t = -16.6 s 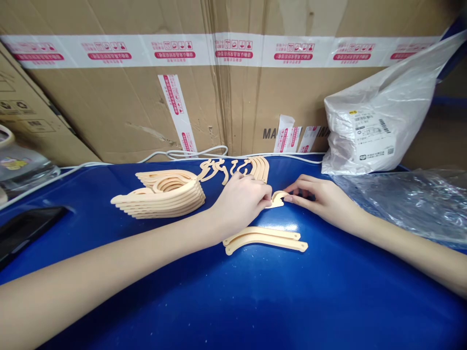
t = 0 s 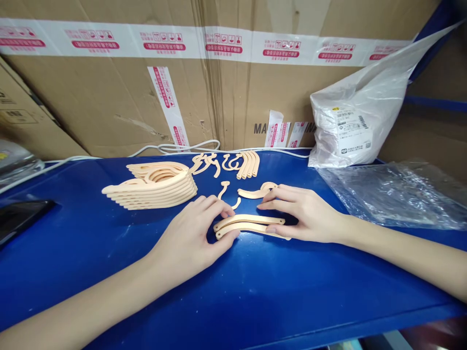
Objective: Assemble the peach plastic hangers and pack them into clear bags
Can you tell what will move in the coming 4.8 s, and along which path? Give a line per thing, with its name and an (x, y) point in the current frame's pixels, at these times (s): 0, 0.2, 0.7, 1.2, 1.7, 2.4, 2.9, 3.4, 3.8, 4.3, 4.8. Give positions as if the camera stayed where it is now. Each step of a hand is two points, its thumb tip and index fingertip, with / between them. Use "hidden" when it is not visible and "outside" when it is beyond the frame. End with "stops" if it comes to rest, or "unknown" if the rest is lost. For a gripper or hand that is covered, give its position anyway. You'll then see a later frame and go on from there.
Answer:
peach plastic hanger hook: (223, 195) (223, 195) (223, 195) (225, 197) (225, 198) (242, 211) (250, 227) (251, 206) (271, 193) (271, 191) (272, 185)
long peach hanger arm: (252, 227) (253, 226) (254, 223) (252, 223) (252, 224) (252, 229) (252, 229) (252, 229) (249, 228) (251, 232) (248, 199)
left hand: (234, 229)/(233, 221) (233, 227)/(233, 223) (229, 213)/(233, 210) (220, 211)/(225, 211) (217, 207)/(222, 211) (236, 232)/(245, 231) (245, 249)/(249, 245) (238, 232)/(245, 220) (236, 233)/(225, 231) (237, 233)/(225, 236) (216, 190)/(214, 195)
right hand: (267, 232)/(260, 212) (267, 246)/(261, 213) (268, 230)/(270, 220) (267, 231)/(270, 221) (266, 234)/(267, 219) (264, 215)/(250, 182) (256, 212)/(248, 208) (269, 206)/(272, 209) (265, 205)/(270, 213) (264, 204)/(265, 208) (264, 201)/(263, 196)

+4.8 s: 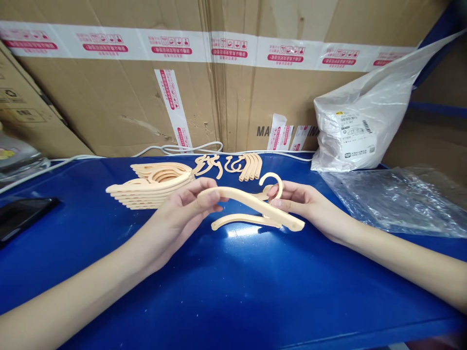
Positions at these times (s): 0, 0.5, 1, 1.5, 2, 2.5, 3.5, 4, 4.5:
peach plastic hanger hook: (277, 188) (276, 190) (276, 192) (273, 195) (272, 192) (266, 189) (264, 193) stops
long peach hanger arm: (252, 201) (208, 203) (195, 221) (204, 232) (201, 231) (212, 220) (224, 221) stops
long peach hanger arm: (246, 219) (246, 219) (246, 219) (263, 232) (267, 231) stops
left hand: (221, 190)/(219, 196) (215, 186)/(220, 208) (219, 226)/(209, 230) (237, 239)/(212, 243) (237, 233)/(222, 233) (236, 218)/(228, 226) (247, 228)/(244, 226) (248, 230)/(250, 221) (247, 230)/(249, 223)
right hand: (269, 203)/(267, 199) (269, 203)/(264, 195) (268, 205)/(264, 195) (266, 209)/(261, 197) (264, 205)/(261, 193) (258, 198)/(257, 187) (260, 201)/(257, 192) (258, 205)/(253, 192) (259, 208)/(255, 186)

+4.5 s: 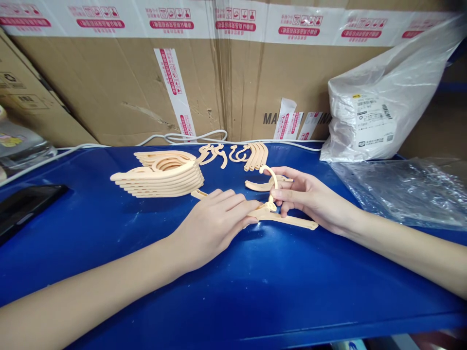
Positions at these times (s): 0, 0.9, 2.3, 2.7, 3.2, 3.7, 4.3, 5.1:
peach plastic hanger hook: (274, 184) (277, 180) (280, 180) (279, 181) (279, 183) (246, 172) (241, 170) (248, 182)
long peach hanger arm: (231, 205) (230, 207) (229, 207) (228, 206) (219, 209) (212, 225) (214, 222) (212, 240)
long peach hanger arm: (281, 218) (281, 218) (281, 218) (281, 218) (281, 218) (271, 219) (278, 208) (278, 210)
left hand: (256, 218)/(258, 211) (255, 218)/(256, 210) (254, 216)/(258, 197) (250, 214)/(257, 198) (255, 209)/(252, 212) (250, 202)/(243, 204) (247, 189)/(252, 198) (256, 200)/(261, 212)
right hand: (269, 195)/(264, 173) (271, 191)/(264, 163) (272, 192)/(273, 170) (271, 193)/(273, 173) (266, 198)/(274, 183) (265, 220)/(263, 219) (276, 204)/(267, 207) (268, 217)/(262, 208)

